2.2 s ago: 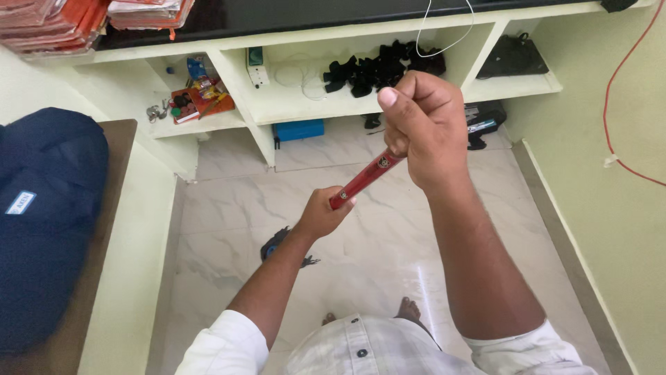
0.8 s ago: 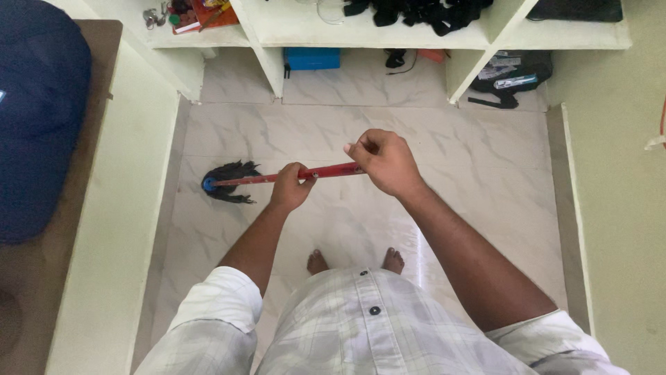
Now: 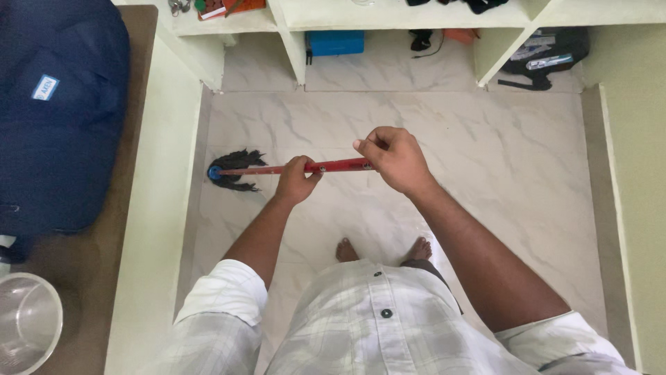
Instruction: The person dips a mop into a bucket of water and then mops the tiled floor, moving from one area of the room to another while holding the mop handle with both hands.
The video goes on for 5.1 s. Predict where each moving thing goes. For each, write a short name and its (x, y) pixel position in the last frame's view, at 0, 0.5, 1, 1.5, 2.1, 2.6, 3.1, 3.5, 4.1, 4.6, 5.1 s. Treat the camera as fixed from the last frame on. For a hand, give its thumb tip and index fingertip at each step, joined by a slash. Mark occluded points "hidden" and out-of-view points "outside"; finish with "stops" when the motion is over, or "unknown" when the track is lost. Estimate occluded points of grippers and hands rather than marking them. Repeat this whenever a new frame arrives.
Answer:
red-handled mop: (291, 169) (277, 177) (305, 189) (360, 203) (359, 207) (298, 213) (291, 203) (322, 208) (390, 218) (353, 217) (315, 212)
left hand: (321, 171)/(312, 168) (302, 183)/(296, 176) (329, 197)/(320, 190) (389, 210)/(381, 197) (381, 215)/(374, 196) (326, 218)/(314, 206) (315, 211)/(300, 190) (345, 227)/(324, 194) (411, 239)/(403, 202) (366, 230)/(359, 202) (336, 224)/(310, 198)
right hand: (357, 142)/(370, 157) (335, 184)/(340, 187) (388, 208)/(381, 198) (491, 201)/(484, 196) (474, 208)/(469, 203) (378, 216)/(378, 215) (369, 217)/(368, 209) (427, 222)/(422, 213) (586, 216)/(586, 218) (490, 204)/(493, 208) (413, 209)/(415, 212)

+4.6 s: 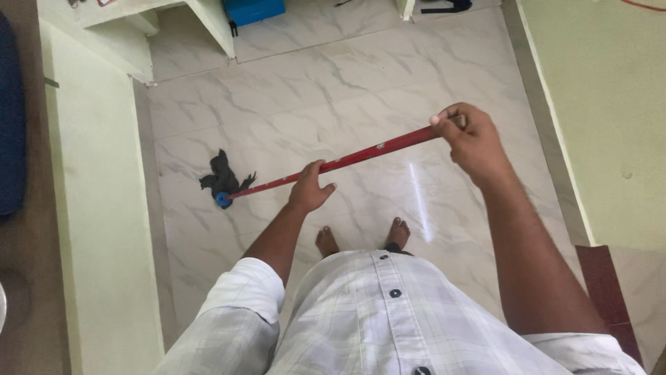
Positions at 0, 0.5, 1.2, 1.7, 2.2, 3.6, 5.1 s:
red-handled mop: (314, 171) (277, 177) (353, 165) (391, 163) (360, 163) (465, 140) (436, 140)
left hand: (334, 186)/(321, 161) (305, 189)/(275, 170) (390, 189)/(356, 155) (413, 194)/(399, 155) (377, 189)/(361, 156) (467, 176)/(477, 153) (391, 108)/(383, 137)
right hand: (433, 118)/(438, 125) (365, 144)/(369, 148) (507, 117)/(503, 118) (616, 95)/(601, 107) (530, 90)/(526, 105) (515, 147)/(525, 104) (399, 148)/(408, 148)

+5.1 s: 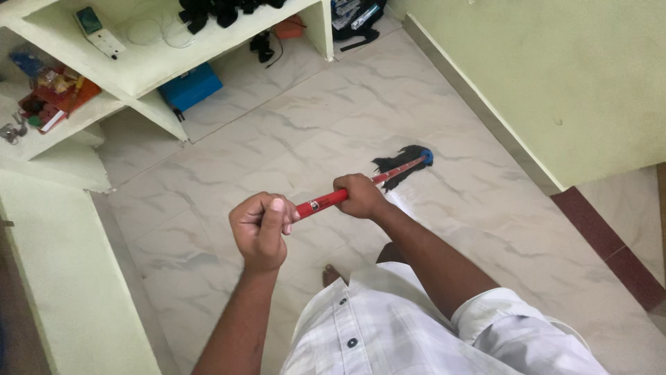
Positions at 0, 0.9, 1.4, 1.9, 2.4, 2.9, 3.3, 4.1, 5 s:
red-handled mop: (352, 193) (404, 178) (409, 177) (411, 191) (357, 206) (310, 223) (324, 213) (438, 191) (409, 208)
left hand: (275, 199)/(280, 223) (351, 195)/(349, 218) (360, 192)/(357, 215) (342, 214)/(341, 241) (241, 224)/(247, 253) (81, 250)/(131, 262) (181, 203)/(187, 214) (394, 204)/(386, 208) (307, 212)/(308, 229)
right hand: (335, 200)/(343, 197) (385, 193)/(389, 187) (391, 191)/(394, 185) (398, 204)/(398, 197) (345, 217)/(350, 206) (295, 239)/(298, 227) (315, 226)/(319, 214) (418, 207)/(424, 191) (388, 222)/(397, 212)

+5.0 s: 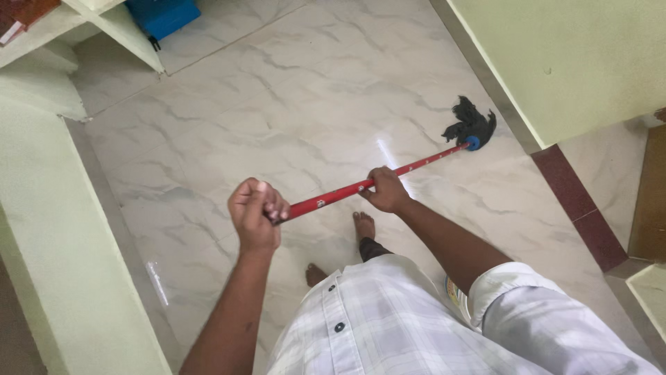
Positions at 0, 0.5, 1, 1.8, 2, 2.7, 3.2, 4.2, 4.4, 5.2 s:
red-handled mop: (380, 179) (313, 194) (279, 201) (361, 168) (383, 157) (331, 165) (249, 191) (227, 173) (236, 167) (297, 164)
left hand: (260, 184)/(261, 203) (92, 213)/(122, 235) (16, 222)/(48, 245) (250, 156)/(246, 172) (289, 149)/(282, 166) (194, 143)/(198, 169) (2, 123)/(1, 146) (250, 167)/(247, 180) (258, 165)/(252, 181) (326, 151)/(321, 157)
right hand: (361, 192)/(371, 182) (297, 208)/(302, 190) (269, 232)/(266, 195) (347, 192)/(352, 164) (363, 179)/(371, 155) (322, 181)/(328, 174) (257, 195)/(266, 192) (249, 153)/(243, 146) (179, 141)/(138, 60) outside/(378, 45)

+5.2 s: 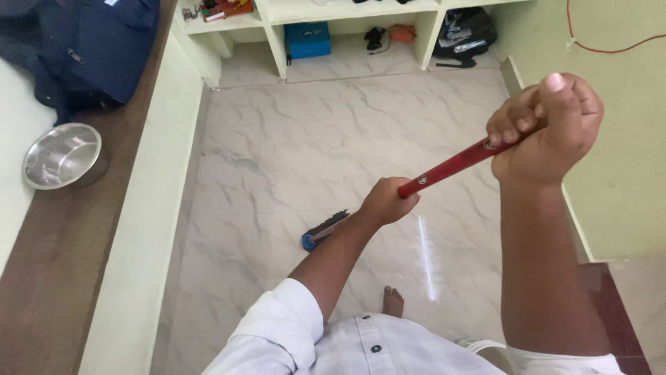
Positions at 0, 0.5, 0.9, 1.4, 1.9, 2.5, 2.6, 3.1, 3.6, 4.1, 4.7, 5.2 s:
red-handled mop: (406, 191) (356, 207) (311, 211) (281, 215) (273, 217) (333, 213) (345, 212) (378, 213) (317, 225) (285, 223) (318, 226) (388, 217)
left hand: (416, 194)/(408, 198) (373, 213)/(366, 209) (335, 218)/(327, 210) (306, 221)/(297, 215) (298, 222)/(289, 216) (357, 223)/(350, 208) (368, 223)/(360, 207) (400, 226)/(394, 210) (340, 238)/(332, 219) (308, 235)/(301, 219) (346, 244)/(324, 216) (400, 250)/(393, 210)
right hand: (560, 77)/(547, 123) (492, 148)/(491, 173) (420, 164)/(424, 187) (373, 170)/(379, 191) (356, 173)/(364, 194) (440, 150)/(451, 173) (460, 146)/(471, 170) (515, 153)/(524, 175) (412, 179)/(418, 197) (364, 179)/(371, 193) (432, 163)/(436, 181) (596, 123)/(586, 150)

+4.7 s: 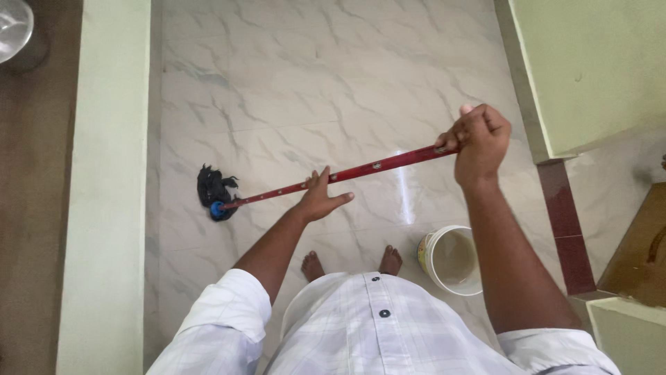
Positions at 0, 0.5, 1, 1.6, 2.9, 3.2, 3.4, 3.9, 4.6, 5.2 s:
red-handled mop: (325, 180) (408, 171) (459, 175) (408, 171) (427, 162) (458, 166) (471, 171) (504, 178) (456, 171) (399, 159)
left hand: (353, 198)/(326, 167) (416, 207)/(407, 162) (444, 211)/(439, 164) (401, 173)/(411, 173) (403, 138)/(397, 157) (445, 147)/(439, 163) (463, 159)/(460, 171) (496, 181)/(487, 184) (450, 165)/(435, 174) (356, 111)/(351, 134)
right hand: (467, 108)/(470, 130) outside outside/(662, 86) (300, 128)/(338, 148) (409, 174)/(418, 167) (440, 176)/(449, 171) (452, 181)/(461, 176) (480, 191)/(494, 177) (432, 179)/(443, 179) (384, 171)/(393, 165)

